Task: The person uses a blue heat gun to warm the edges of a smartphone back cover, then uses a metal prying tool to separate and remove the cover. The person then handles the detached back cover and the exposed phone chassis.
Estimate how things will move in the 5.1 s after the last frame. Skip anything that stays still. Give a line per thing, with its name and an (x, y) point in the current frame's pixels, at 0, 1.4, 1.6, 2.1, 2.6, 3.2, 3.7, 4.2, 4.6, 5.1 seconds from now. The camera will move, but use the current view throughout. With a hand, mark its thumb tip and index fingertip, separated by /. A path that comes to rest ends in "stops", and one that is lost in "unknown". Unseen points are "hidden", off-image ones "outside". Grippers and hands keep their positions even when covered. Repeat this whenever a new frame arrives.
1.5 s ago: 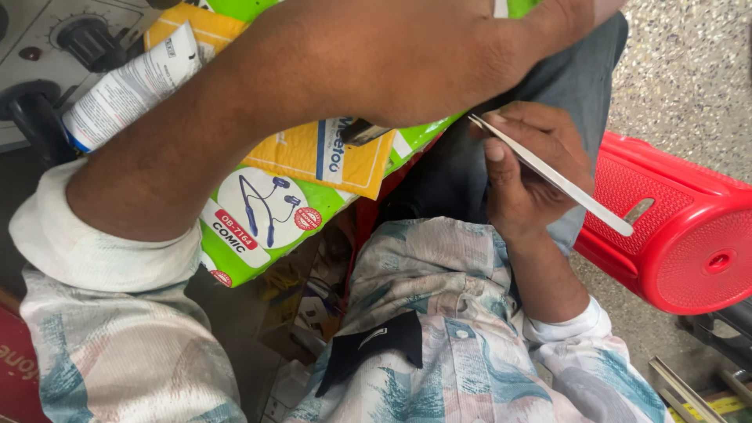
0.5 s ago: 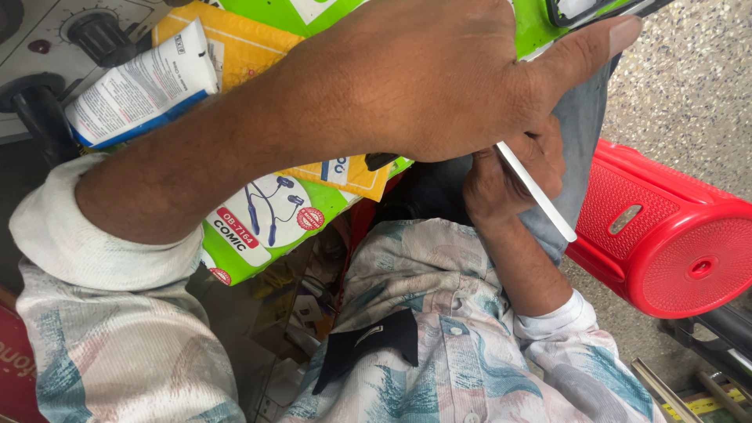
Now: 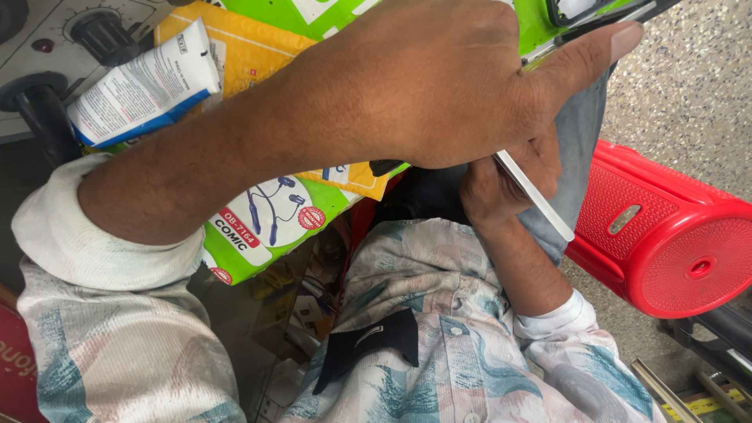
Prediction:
metal tweezers: (521, 176) (511, 178) (529, 171) (514, 178) (510, 178) (507, 178) (501, 181) stops
left hand: (536, 103)/(623, 16) (532, 125)/(617, 19) (520, 98)/(608, 12) (525, 123)/(611, 16) (529, 121)/(609, 9) (532, 127)/(602, 15) (522, 111)/(613, 9) (523, 113)/(608, 7) (526, 105)/(613, 6) (517, 97)/(605, 8)
right hand: (477, 123)/(490, 111) (468, 133)/(484, 117) (479, 126)/(494, 113) (458, 135)/(477, 121) (458, 139)/(476, 117) (456, 138)/(473, 117) (451, 144)/(468, 124) (449, 145)/(465, 124) (445, 142)/(463, 125) (442, 146)/(461, 127)

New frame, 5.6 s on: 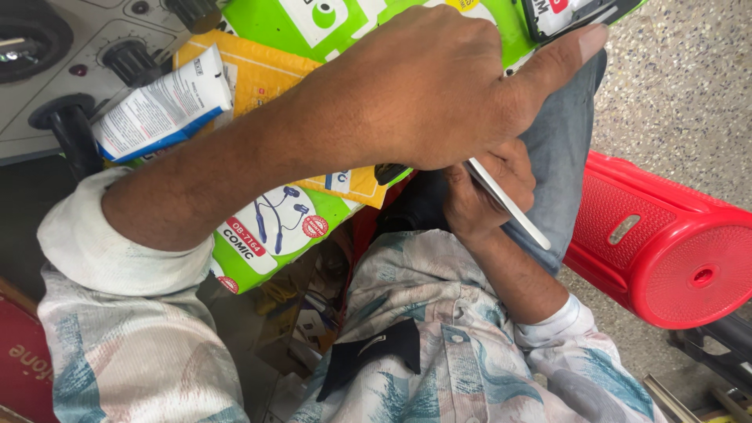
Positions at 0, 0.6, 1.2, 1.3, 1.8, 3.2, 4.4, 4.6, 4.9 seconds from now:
left hand: (504, 127)/(586, 19) (507, 130)/(589, 19) (509, 151)/(588, 17) (510, 150)/(589, 17) (508, 198)/(580, 24) (516, 136)/(585, 18) (512, 126)/(589, 22) (506, 120)/(586, 23) (509, 119)/(589, 20)
right hand: (442, 152)/(457, 139) (442, 157)/(453, 145) (438, 156)/(450, 145) (436, 157)/(447, 149) (433, 160)/(443, 149) (450, 152)/(460, 141) stops

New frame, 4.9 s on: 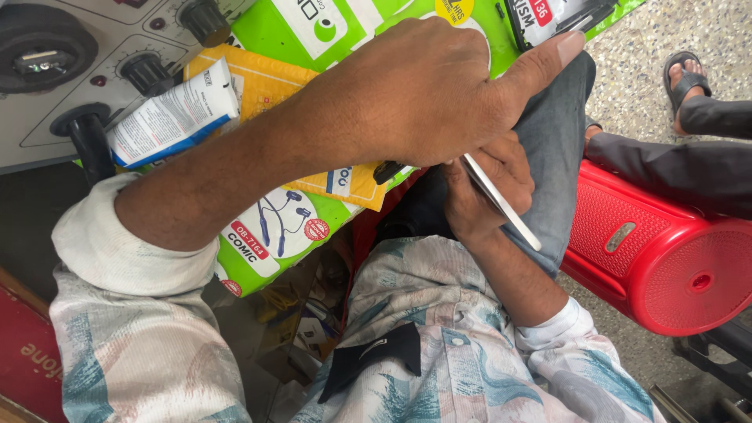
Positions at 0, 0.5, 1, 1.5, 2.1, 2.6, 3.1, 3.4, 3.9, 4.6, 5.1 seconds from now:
metal tweezers: (489, 187) (497, 184) (496, 185) (508, 177) (553, 160) (549, 158) (536, 163) (554, 154) (564, 147) (583, 165) (582, 163)
left hand: (500, 117)/(569, 23) (498, 115)/(569, 26) (497, 109)/(570, 29) (515, 131)/(567, 39) (502, 102)/(575, 42) (503, 101)/(575, 38) (500, 103)/(575, 39) (506, 109)/(573, 41) (511, 104)/(577, 45) (487, 103)/(578, 50) (515, 102)/(593, 53)
right hand: (446, 147)/(458, 138) (449, 145)/(465, 135) (452, 144)/(464, 136) (460, 140)/(472, 133) (514, 119)/(513, 111) (507, 117)/(508, 107) (495, 125)/(498, 115) (517, 112)/(515, 104) (524, 106)/(518, 109) (556, 133)/(586, 122) (537, 126)/(568, 142)

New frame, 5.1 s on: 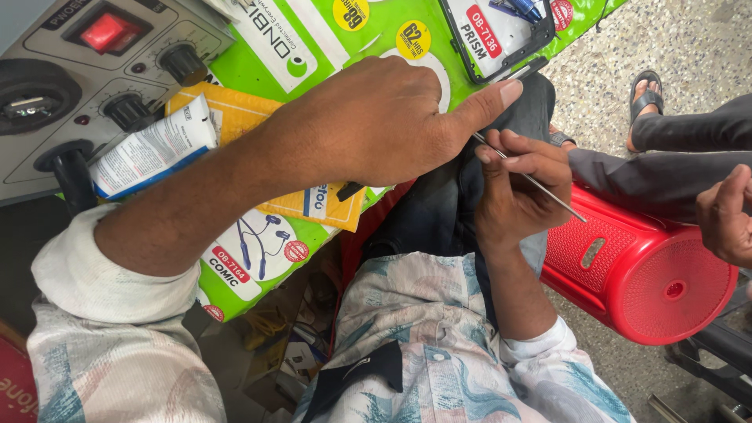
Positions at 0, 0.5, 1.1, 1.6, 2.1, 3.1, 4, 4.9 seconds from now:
metal tweezers: (529, 177) (494, 203) (508, 197) (531, 184) (539, 172) (542, 158) (544, 166) (495, 202)
smartphone chassis: (441, 127) (440, 130) (439, 146) (442, 145) (444, 145) (439, 152) (437, 144) (438, 141)
left hand: (460, 128)/(518, 86) (460, 146)/(511, 87) (482, 149)/(523, 113) (485, 141)/(444, 140) (498, 134)/(404, 163) (497, 137)/(401, 171) (480, 139)/(479, 127) (459, 154)/(502, 93)
right hand: (488, 147)/(515, 159) (456, 166)/(480, 193) (477, 158)/(501, 187) (485, 150)/(510, 181) (485, 141)/(518, 168) (498, 128)/(532, 155) (506, 126)/(532, 161) (458, 163)/(488, 192)

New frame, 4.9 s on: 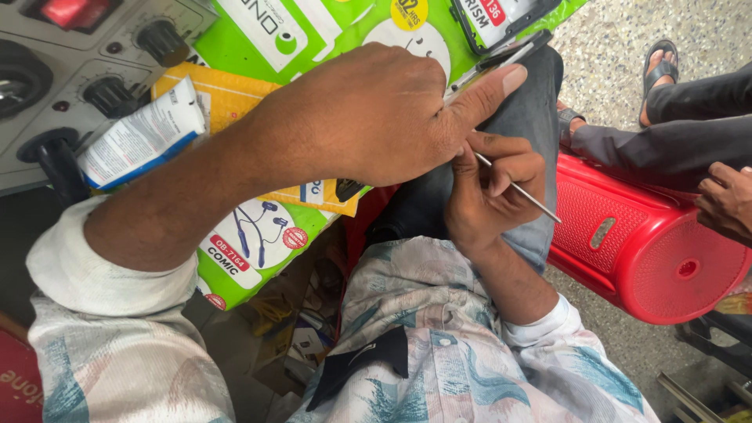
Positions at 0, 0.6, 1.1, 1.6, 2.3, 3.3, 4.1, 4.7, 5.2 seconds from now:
metal tweezers: (505, 179) (528, 159) (524, 161) (489, 188) (479, 196) (722, 36) (725, 215) outside (731, 179)
smartphone chassis: (444, 115) (440, 113) (444, 109) (443, 111) (444, 105) (447, 12) (479, 110) (466, 149) (492, 49)
left hand: (467, 127)/(512, 60) (473, 107)/(514, 59) (468, 109)/(512, 50) (465, 119)/(513, 54) (454, 122)/(511, 45) outside (542, 157)/(580, 122) (546, 188)/(612, 160) (571, 137)/(603, 80)
right hand: (465, 139)/(498, 169) (490, 121)/(519, 155) (481, 125)/(510, 162) (451, 151)/(485, 180) (436, 163)/(467, 191) (640, 70)/(606, 55) (601, 171)/(631, 117) (623, 177)/(638, 136) (627, 142)/(626, 103)

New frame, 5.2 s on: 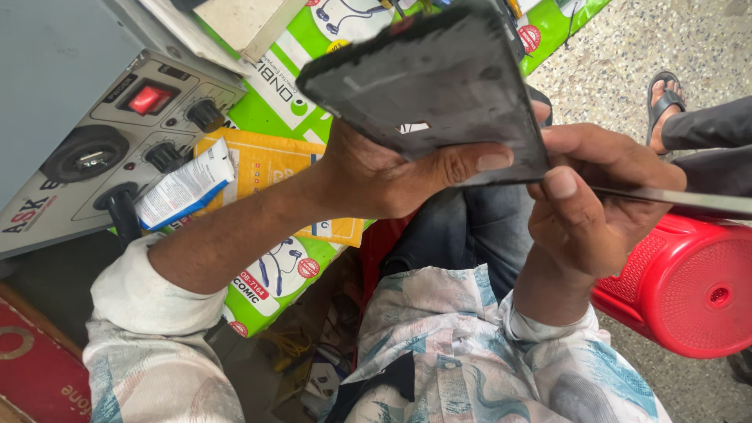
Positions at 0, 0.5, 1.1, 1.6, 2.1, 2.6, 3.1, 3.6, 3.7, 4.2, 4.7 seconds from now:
metal tweezers: (652, 196) (618, 134) (599, 133) (586, 135) (587, 138) (585, 139) (634, 121) (639, 120) (646, 112) (664, 155) (662, 163)
smartphone chassis: (437, 103) (435, 91) (407, 71) (405, 77) (412, 79) (415, 79) (438, 107) (421, 133) (421, 133) (479, 136) (494, 157)
left hand: (502, 168)/(513, 123) (466, 125)/(462, 82) (442, 102)/(460, 73) (433, 106)/(459, 73) (423, 106)/(457, 71) (416, 109)/(462, 70) (428, 83)/(461, 27) (418, 125)/(457, 66) (442, 102)/(469, 66) (459, 57)/(524, 119) (487, 141)/(510, 164)
right hand: (563, 170)/(560, 138) (543, 142)/(526, 133) (504, 140)/(505, 127) (495, 147)/(495, 132) (496, 145)/(495, 137) (494, 148)/(496, 137) (645, 90)/(582, 104) (663, 108)/(624, 121) (648, 100)/(631, 107) (639, 132)/(675, 116) (638, 130)/(666, 133)

